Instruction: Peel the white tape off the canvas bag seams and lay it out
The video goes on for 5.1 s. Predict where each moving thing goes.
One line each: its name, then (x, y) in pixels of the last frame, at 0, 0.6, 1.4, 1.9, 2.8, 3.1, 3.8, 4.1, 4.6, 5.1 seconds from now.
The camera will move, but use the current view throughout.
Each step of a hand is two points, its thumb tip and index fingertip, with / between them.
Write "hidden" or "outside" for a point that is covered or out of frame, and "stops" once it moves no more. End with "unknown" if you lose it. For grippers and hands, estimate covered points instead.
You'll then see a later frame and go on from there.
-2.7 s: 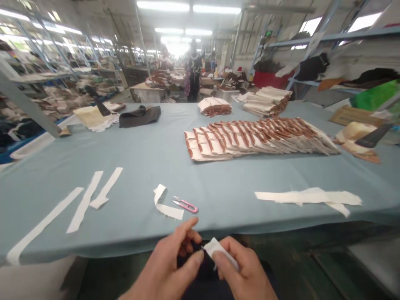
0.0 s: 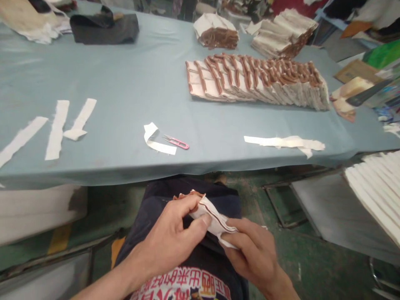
cream canvas bag with brown lining: (208, 218) (193, 211) (199, 222) (194, 218) (187, 224) (185, 224) (180, 226) (182, 229) (187, 229) (185, 218)
white tape strip: (226, 241) (221, 204) (214, 209) (212, 209) (209, 219) (207, 215) (200, 221) stops
left hand: (205, 214)/(206, 226) (203, 218)/(198, 232) (206, 222)/(197, 233) (202, 216)/(195, 230) (204, 205)/(196, 222) (198, 207)/(187, 227) (190, 209)/(172, 230) (190, 212)/(173, 231) (194, 225)/(189, 230) (190, 224)/(190, 228)
right hand: (230, 235)/(225, 241) (216, 207)/(218, 221) (202, 216)/(208, 222) (201, 215)/(206, 221) (205, 220)/(205, 230) (201, 214)/(204, 222) (193, 221)/(201, 229) (186, 225)/(204, 228) (188, 225)/(202, 226) (192, 218)/(200, 222)

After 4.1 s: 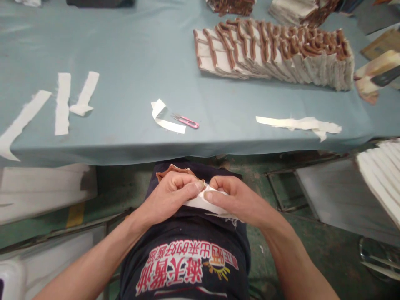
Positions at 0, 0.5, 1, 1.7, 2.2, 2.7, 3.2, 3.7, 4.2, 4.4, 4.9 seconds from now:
cream canvas bag with brown lining: (196, 198) (200, 199) (198, 190) (193, 192) (202, 211) (202, 215) (200, 215) (200, 210) (201, 206) (202, 208) (203, 212)
white tape strip: (212, 196) (213, 195) (212, 195) (207, 202) (212, 222) (210, 227) (207, 237) (203, 233) (205, 232) (208, 237) (204, 239)
left hand: (205, 183)/(187, 200) (209, 195)/(203, 201) (203, 194)/(203, 199) (198, 194)/(202, 199) (204, 209)/(205, 220) (210, 208)/(203, 218) (195, 207)/(200, 215) (192, 207)/(201, 214) (192, 206)/(203, 205) (200, 206)/(195, 218) (199, 216)/(181, 227)
right hand: (201, 195)/(217, 199) (202, 195)/(215, 198) (205, 190)/(213, 194) (202, 184)/(208, 193) (202, 192)/(209, 199) (216, 209)/(214, 179) (203, 211)/(225, 217) (201, 213)/(218, 215) (206, 204)/(218, 216) (215, 207)/(221, 222) (212, 212)/(215, 226)

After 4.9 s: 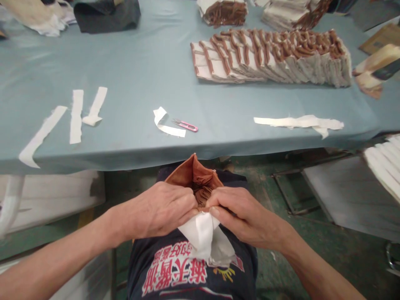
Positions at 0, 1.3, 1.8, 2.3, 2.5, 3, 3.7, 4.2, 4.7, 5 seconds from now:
cream canvas bag with brown lining: (202, 208) (217, 211) (224, 213) (214, 222) (220, 220) (258, 242) (228, 295) (293, 249) (267, 195) (253, 181)
white tape strip: (203, 233) (220, 247) (221, 241) (191, 243) (188, 226) hidden hidden hidden hidden hidden
left hand: (197, 211)/(182, 223) (221, 229)/(195, 227) (232, 216)/(194, 217) (204, 206)/(162, 214) (196, 191)/(167, 204) unknown
right hand: (210, 208)/(214, 221) (218, 213)/(225, 225) (216, 203)/(228, 213) (223, 203)/(234, 202) (243, 206)/(261, 213) (272, 214)/(314, 235) (242, 258)/(278, 238) (304, 197)/(327, 215) (281, 157)/(292, 170) (267, 148)/(278, 159)

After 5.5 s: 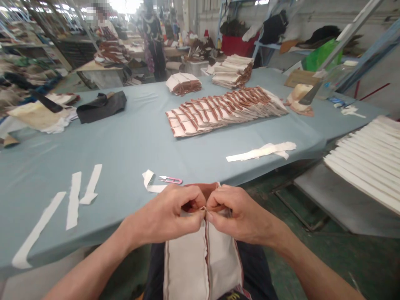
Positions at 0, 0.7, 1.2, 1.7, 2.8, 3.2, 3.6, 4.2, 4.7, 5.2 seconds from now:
cream canvas bag with brown lining: (201, 250) (222, 266) (226, 263) (210, 261) (192, 269) (196, 278) (211, 254) (224, 259) (224, 267) (222, 276)
left hand: (196, 213)/(195, 218) (206, 224)/(210, 231) (208, 224)/(221, 230) (206, 223)/(200, 237) (194, 245)/(173, 257) (149, 234)/(133, 248) (192, 248)/(182, 227) (232, 220)/(217, 225) (228, 233)/(212, 237) (193, 230)/(195, 237)
right hand: (211, 212)/(217, 219) (220, 226)/(225, 228) (220, 226)/(224, 227) (217, 226)/(221, 237) (207, 229)/(210, 237) (218, 235)/(221, 236) (237, 213)/(248, 230) (229, 212)/(237, 219) (222, 221)/(230, 227) (214, 225)/(217, 232)

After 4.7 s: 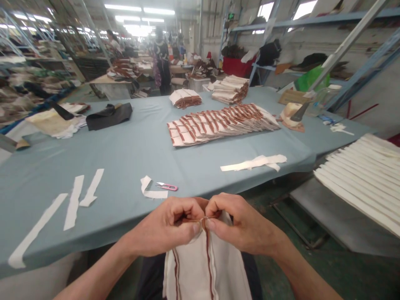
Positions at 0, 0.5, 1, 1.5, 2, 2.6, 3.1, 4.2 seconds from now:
cream canvas bag with brown lining: (203, 258) (201, 269) (205, 267) (209, 267) (202, 273) (182, 268) (193, 257) (204, 255)
left hand: (207, 228)/(195, 233) (180, 229)/(181, 233) (188, 228)/(191, 236) (189, 230)/(194, 235) (196, 233)/(179, 246) (195, 267)/(179, 262) (167, 251)/(151, 262) (210, 236)/(202, 246)
right hand: (206, 221)/(212, 226) (199, 226)/(202, 232) (198, 232)/(207, 233) (199, 231)/(204, 233) (204, 234)/(206, 246) (202, 248)/(202, 268) (208, 233)/(213, 223) (210, 243)/(216, 237)

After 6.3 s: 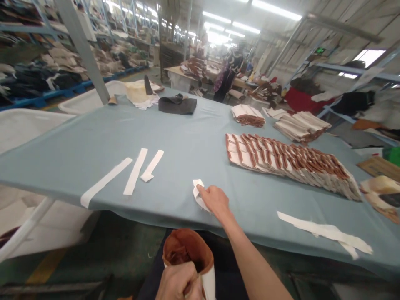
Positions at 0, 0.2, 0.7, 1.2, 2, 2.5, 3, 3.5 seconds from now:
cream canvas bag with brown lining: hidden (186, 263) (198, 279) outside outside outside outside outside
curled white tape strip: (199, 193) (194, 186) (217, 204) (263, 258) (316, 289) (310, 297) (305, 297) (284, 296)
right hand: (199, 187)/(203, 201) (196, 185)/(198, 191) (218, 201)/(217, 203) (263, 272)/(245, 247) (292, 282)/(286, 278) (282, 282)/(273, 291) (278, 273)/(278, 287) (272, 281)/(266, 296)

